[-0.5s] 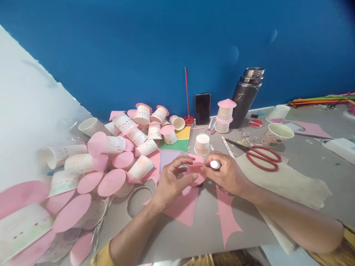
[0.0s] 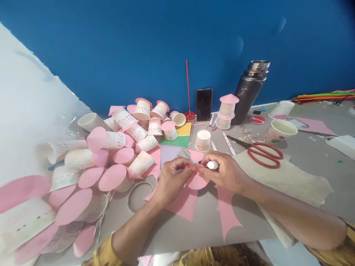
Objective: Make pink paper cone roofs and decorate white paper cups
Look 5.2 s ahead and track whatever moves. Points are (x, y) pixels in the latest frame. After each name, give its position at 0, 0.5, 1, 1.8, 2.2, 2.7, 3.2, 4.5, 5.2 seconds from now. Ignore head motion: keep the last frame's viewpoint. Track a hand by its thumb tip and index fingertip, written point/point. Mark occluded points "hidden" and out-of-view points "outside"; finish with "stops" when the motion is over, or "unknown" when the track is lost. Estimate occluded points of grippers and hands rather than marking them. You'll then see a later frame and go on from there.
pink paper circle: (197, 178) (200, 183) (197, 180) (196, 171) (196, 169) (191, 172) (193, 164) (194, 164) (184, 152)
small white glue bottle: (212, 166) (212, 168) (215, 163) (213, 167) (212, 167) (215, 168) (217, 156) (242, 124) (237, 124)
left hand: (195, 167)/(195, 171) (198, 169)/(191, 178) (197, 174)/(182, 182) (191, 168)/(184, 181) (190, 166)/(181, 181) (189, 156)/(195, 169) (194, 169)/(195, 167) (196, 164)/(192, 158) (184, 154)/(180, 149)
right hand: (200, 168)/(206, 170) (201, 171)/(210, 174) (201, 164)/(206, 171) (202, 165)/(212, 172) (199, 166)/(209, 170) (212, 156)/(213, 164) (202, 158)/(206, 165) (233, 124)/(233, 127) (239, 126)/(241, 124)

